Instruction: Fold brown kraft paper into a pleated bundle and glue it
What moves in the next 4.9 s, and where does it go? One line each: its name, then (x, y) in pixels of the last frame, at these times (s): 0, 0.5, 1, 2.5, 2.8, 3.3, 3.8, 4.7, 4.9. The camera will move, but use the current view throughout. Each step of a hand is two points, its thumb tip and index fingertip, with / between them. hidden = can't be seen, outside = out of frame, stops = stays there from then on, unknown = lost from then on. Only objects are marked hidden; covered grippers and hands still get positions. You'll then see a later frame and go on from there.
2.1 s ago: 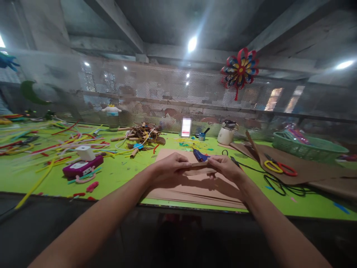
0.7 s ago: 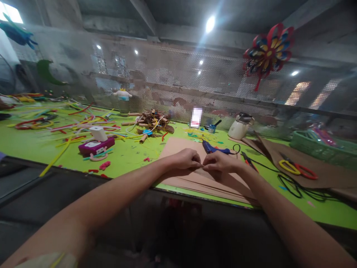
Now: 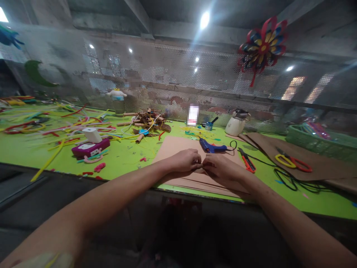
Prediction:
folded brown kraft paper piece: (201, 167) (201, 167) (204, 166) (203, 167) (203, 163) (203, 156) (204, 156) (198, 158) (198, 155)
left hand: (202, 166)/(199, 167) (202, 166)/(199, 167) (197, 167)/(197, 171) (195, 169)/(198, 172) (195, 164)/(195, 168) (199, 154)/(198, 157) (200, 155)/(200, 158) (204, 157)/(202, 162) (204, 157)/(202, 160)
right hand: (206, 169)/(207, 172) (207, 170)/(206, 172) (215, 170)/(213, 174) (212, 173)/(211, 174) (214, 165)/(209, 166) (209, 147)/(205, 143) (220, 139)/(207, 145) (209, 153)/(207, 148) (208, 154)/(207, 152)

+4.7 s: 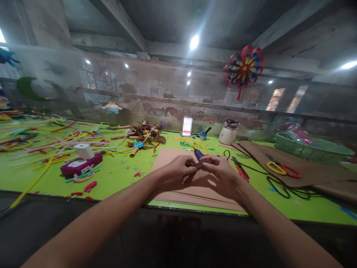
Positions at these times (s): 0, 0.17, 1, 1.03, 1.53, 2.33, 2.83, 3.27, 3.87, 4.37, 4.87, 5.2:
folded brown kraft paper piece: (194, 170) (194, 168) (191, 173) (191, 173) (195, 169) (195, 168) (196, 167) (196, 167) (199, 162) stops
left hand: (200, 169)/(198, 174) (200, 170)/(198, 173) (202, 172)/(197, 174) (202, 173)/(197, 174) (200, 173)/(197, 175) (203, 168)/(204, 174) (203, 166)/(202, 172) (204, 166)/(198, 173) (202, 159)/(202, 159) (205, 164)/(204, 168) (203, 170)/(200, 171) (203, 166)/(203, 170)
right hand: (204, 166)/(202, 160) (204, 167)/(203, 164) (202, 166)/(201, 165) (203, 166)/(201, 165) (201, 165)/(199, 165) (206, 165)/(204, 164) (207, 161)/(204, 160) (207, 162)/(206, 162) (202, 163)/(202, 166) (205, 160)/(206, 165) stops

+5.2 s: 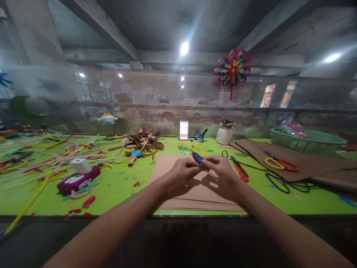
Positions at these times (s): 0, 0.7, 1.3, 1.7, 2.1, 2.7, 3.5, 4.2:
folded brown kraft paper piece: (198, 166) (199, 167) (204, 161) (210, 167) (205, 175) (200, 183) stops
left hand: (201, 170)/(202, 173) (200, 177)/(201, 171) (199, 168)/(201, 172) (201, 172)/(204, 175) (200, 175)/(202, 176) (194, 179)/(195, 181) (202, 184)/(199, 184) (200, 182)/(198, 184)
right hand: (204, 162)/(204, 166) (205, 159)/(206, 163) (215, 152)/(208, 157) (212, 174)/(204, 165) (206, 173)/(202, 172) (200, 183)/(204, 185) (204, 186)/(204, 187) (206, 185)/(210, 186)

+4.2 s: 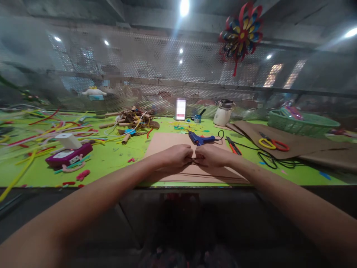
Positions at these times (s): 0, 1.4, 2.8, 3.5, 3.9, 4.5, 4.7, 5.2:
folded brown kraft paper piece: (194, 160) (195, 160) (185, 157) (192, 145) (194, 144) stops
left hand: (193, 159)/(191, 161) (194, 160)/(192, 162) (190, 152)/(185, 160) (196, 145)/(193, 153) (198, 146)/(198, 151) (199, 145)/(201, 146) stops
right hand: (199, 162)/(203, 163) (200, 162)/(202, 163) (200, 160)/(199, 163) (204, 141)/(201, 135) (198, 139)/(201, 145) (201, 142)/(201, 141) stops

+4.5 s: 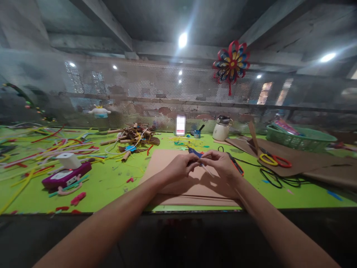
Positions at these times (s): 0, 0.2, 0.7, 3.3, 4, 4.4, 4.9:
folded brown kraft paper piece: (197, 162) (198, 161) (197, 162) (197, 164) (198, 163) (200, 167) (194, 174)
left hand: (200, 163)/(202, 165) (200, 164)/(200, 165) (198, 164)/(201, 164) (200, 167)/(202, 168) (199, 166)/(195, 173) (198, 175)/(199, 175) (199, 172)/(200, 175)
right hand: (202, 161)/(202, 160) (203, 160)/(203, 160) (203, 162)/(202, 160) (203, 157)/(205, 162) (207, 155)/(206, 159) (207, 155)/(208, 161) (196, 156)/(202, 164)

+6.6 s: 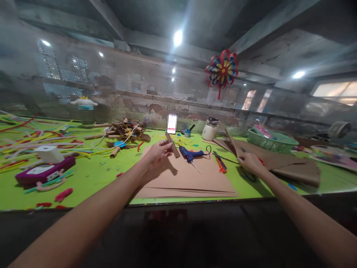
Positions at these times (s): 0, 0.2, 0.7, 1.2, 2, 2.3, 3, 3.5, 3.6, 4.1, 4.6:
folded brown kraft paper piece: (172, 145) (174, 146) (174, 149) (173, 144) (167, 135) (167, 135) (166, 135) (168, 134) stops
scissors with red and yellow handles: (251, 158) (251, 157) (248, 157) (235, 153) (193, 166) (194, 165) (194, 166) (195, 166) (195, 165) stops
left hand: (174, 145)/(173, 143) (175, 146)/(174, 144) (175, 148)/(175, 146) (174, 142)/(174, 140) (166, 136)/(165, 132) (167, 136)/(166, 131) (167, 136)/(166, 131) (168, 136)/(167, 131) stops
right hand: (239, 159)/(238, 162) (254, 158)/(255, 162) (243, 154)/(248, 156) (232, 159)/(230, 150) (193, 172)/(195, 164) (193, 172)/(195, 163) (193, 172)/(195, 164) (193, 174)/(195, 163) (193, 174)/(195, 163) (192, 172)/(194, 162) (190, 172)/(193, 162)

